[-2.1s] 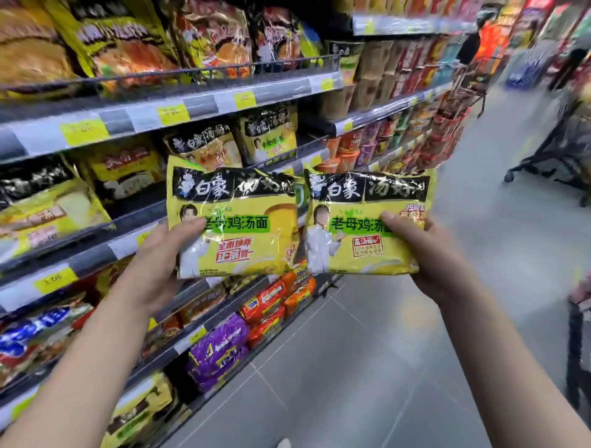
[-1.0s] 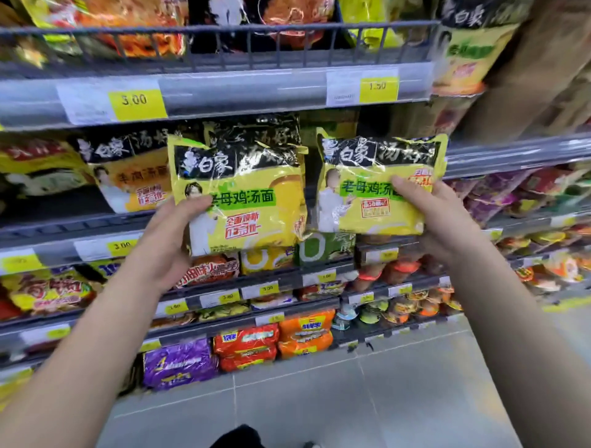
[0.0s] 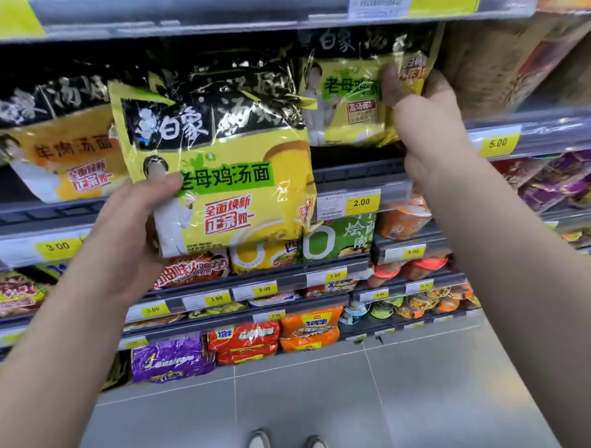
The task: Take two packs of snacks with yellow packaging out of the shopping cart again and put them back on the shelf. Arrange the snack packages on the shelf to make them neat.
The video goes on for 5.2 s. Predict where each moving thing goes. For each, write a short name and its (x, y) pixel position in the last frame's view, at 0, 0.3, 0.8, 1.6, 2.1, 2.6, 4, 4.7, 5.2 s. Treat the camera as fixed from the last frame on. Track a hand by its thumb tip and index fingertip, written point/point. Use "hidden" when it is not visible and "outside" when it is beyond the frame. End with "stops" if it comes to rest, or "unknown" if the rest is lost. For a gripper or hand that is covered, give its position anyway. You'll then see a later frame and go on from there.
yellow chicken soup noodle pack: (220, 172) (232, 188) (235, 209) (277, 153) (349, 95) (359, 95) (360, 122) stops
yellow chicken soup noodle pack: (365, 88) (353, 84) (353, 95) (383, 78) hidden hidden hidden hidden hidden
yellow chicken soup noodle pack: (226, 74) (226, 74) (226, 74) (226, 74) (226, 74) (226, 74) (233, 121) (226, 126) (226, 126)
left hand: (177, 181)/(181, 188) (202, 211)/(199, 187) (192, 241)/(213, 201) (249, 171)/(248, 157) (339, 102)/(311, 94) (334, 110)/(300, 65) (192, 149)/(171, 131) (331, 182)/(325, 163) (341, 182)/(331, 165)
right hand: (383, 66)/(391, 67) (368, 66)/(383, 63) (361, 77)/(378, 81) (394, 86)/(382, 116) (406, 93)/(419, 88) (409, 104)/(414, 100) (276, 154)/(292, 127) (399, 157)/(417, 130) (393, 168)/(408, 133)

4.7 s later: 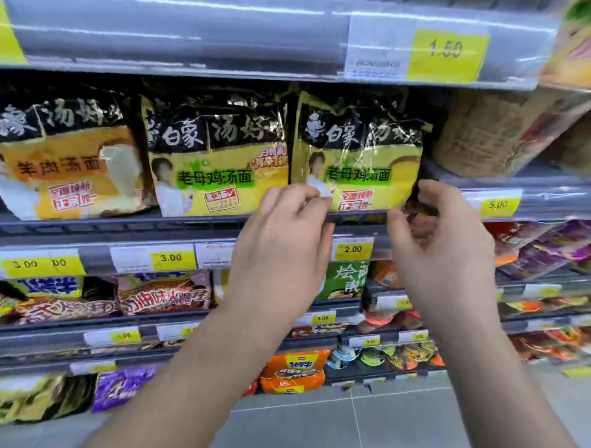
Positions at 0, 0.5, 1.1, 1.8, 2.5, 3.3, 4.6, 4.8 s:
orange lamb soup noodle pack: (69, 159) (69, 159) (69, 159) (86, 156) (63, 167) stops
left hand: (322, 227)/(318, 207) (333, 228)/(325, 209) (9, 215)/outside (38, 181)/(37, 148) outside outside outside outside
right hand: (396, 209)/(417, 183) (389, 220)/(407, 185) (141, 240)/(157, 188) (61, 217)/(118, 190) outside outside outside outside

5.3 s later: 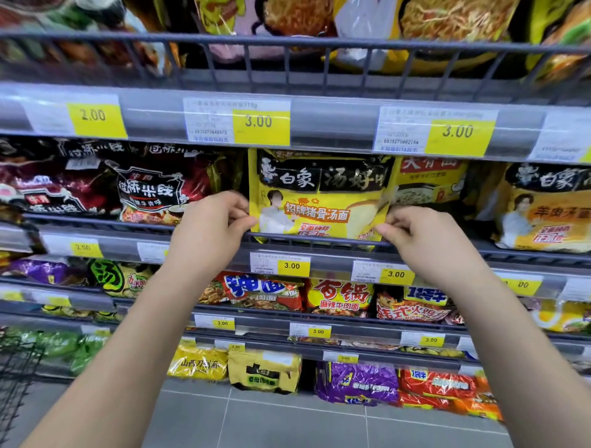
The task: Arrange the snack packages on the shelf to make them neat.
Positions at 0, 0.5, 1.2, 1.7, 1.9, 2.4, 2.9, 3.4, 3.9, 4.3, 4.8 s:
yellow pork bone soup noodle pack: (321, 197) (319, 199) (332, 206) (332, 206) (332, 206) hidden hidden hidden hidden hidden hidden
left hand: (253, 215)/(249, 212) (261, 164)/(255, 174) (245, 176)/(236, 170) (556, 47)/(532, 34) unknown
right hand: (378, 224)/(385, 237) (394, 177)/(390, 184) (413, 184)/(410, 183) outside unknown

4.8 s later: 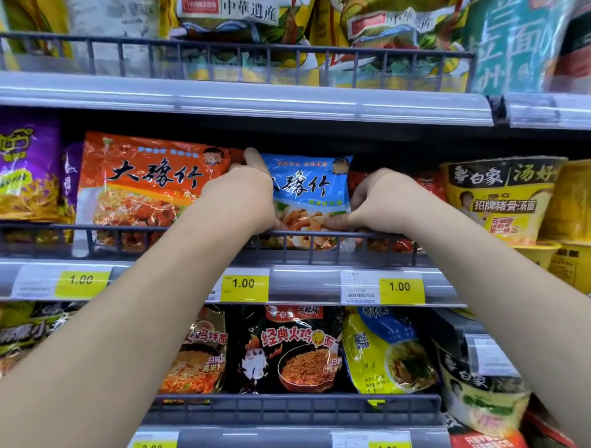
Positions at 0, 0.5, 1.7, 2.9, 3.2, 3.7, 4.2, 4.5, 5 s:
blue noodle snack pack: (307, 199) (307, 200) (287, 186) stops
red noodle snack pack: (427, 185) (427, 185) (404, 206) (386, 205) (386, 204) (375, 199) (362, 192) stops
orange noodle snack pack: (148, 189) (148, 189) (148, 189) (148, 189) (148, 189) (148, 189) (140, 191) (137, 187) (123, 191)
left hand: (283, 220)/(240, 142) (270, 214)/(243, 167) (379, 238)/(377, 170) (403, 230)/(360, 259) (405, 228)/(361, 262) (87, 210)/(90, 194) (79, 198)/(78, 196) (83, 200)/(67, 212) (88, 202)/(66, 211)
right hand: (320, 223)/(360, 227) (343, 213)/(368, 218) (428, 218)/(423, 236) (390, 227)/(399, 176) (395, 227)/(402, 171) (265, 221)/(274, 196) (207, 207)/(221, 213) (215, 202)/(227, 218) (210, 210)/(232, 215)

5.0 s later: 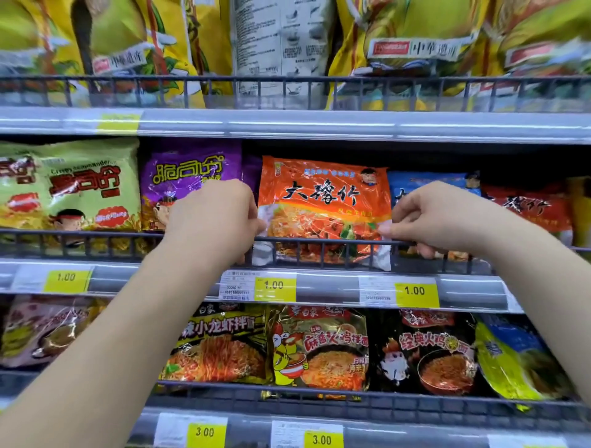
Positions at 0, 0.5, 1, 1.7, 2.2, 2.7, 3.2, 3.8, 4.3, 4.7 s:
orange noodle snack pack: (323, 209) (241, 186) stops
purple crispy noodle pack: (189, 176) (189, 176) (197, 192) (210, 189) (204, 190) (200, 192) (201, 194) (195, 193) (196, 187) (196, 187)
left hand: (269, 217)/(251, 225) (155, 217)/(144, 213) (134, 206)/(142, 203) (174, 215)/(148, 224) (166, 228)/(125, 234) (157, 217)/(128, 229) (175, 211)/(141, 188) (142, 216)/(129, 208) (136, 234)/(147, 230) outside/(5, 211)
right hand: (373, 223)/(390, 228) (275, 203)/(290, 200) (205, 211)/(238, 215) (221, 218)/(241, 236) (215, 215)/(239, 241) (212, 199)/(238, 218) (206, 195)/(226, 195) (226, 182)/(243, 182) (240, 173)/(248, 174) (100, 206)/(116, 196)

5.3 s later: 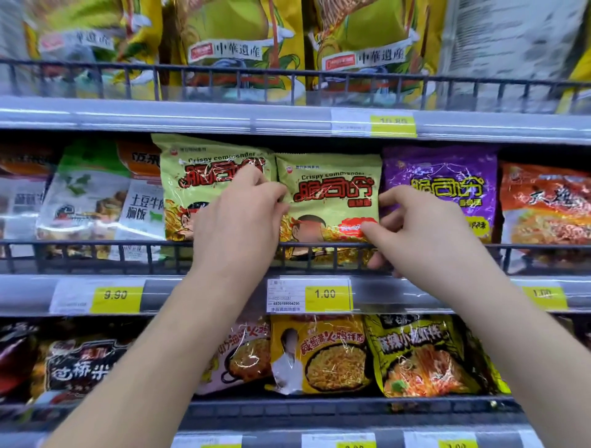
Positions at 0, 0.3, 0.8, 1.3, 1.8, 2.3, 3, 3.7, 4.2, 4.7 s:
light green crispy noodle pack: (328, 203) (327, 206) (309, 216) (309, 216) (309, 216) (309, 216) (309, 216) (309, 216) (309, 216) (334, 205)
light green crispy noodle pack: (208, 177) (208, 177) (221, 193) (216, 195) (223, 197) (219, 196) (218, 196) (222, 196) (221, 190) (221, 190)
left hand: (289, 194)/(281, 185) (226, 224)/(219, 202) (188, 212)/(179, 173) (179, 199)/(160, 161) (202, 230)/(175, 154) (193, 231)/(168, 153) (192, 228)/(167, 165) (193, 225)/(173, 168) (205, 202)/(198, 202) (314, 236)/(310, 232)
right hand: (365, 222)/(369, 207) (371, 221)/(378, 210) (257, 212)/(275, 191) (269, 216)/(268, 195) (264, 182)/(261, 147) (294, 155)/(281, 158) (280, 154)/(276, 154) (282, 160)/(291, 153) (377, 195)/(384, 194) (360, 217)/(368, 223)

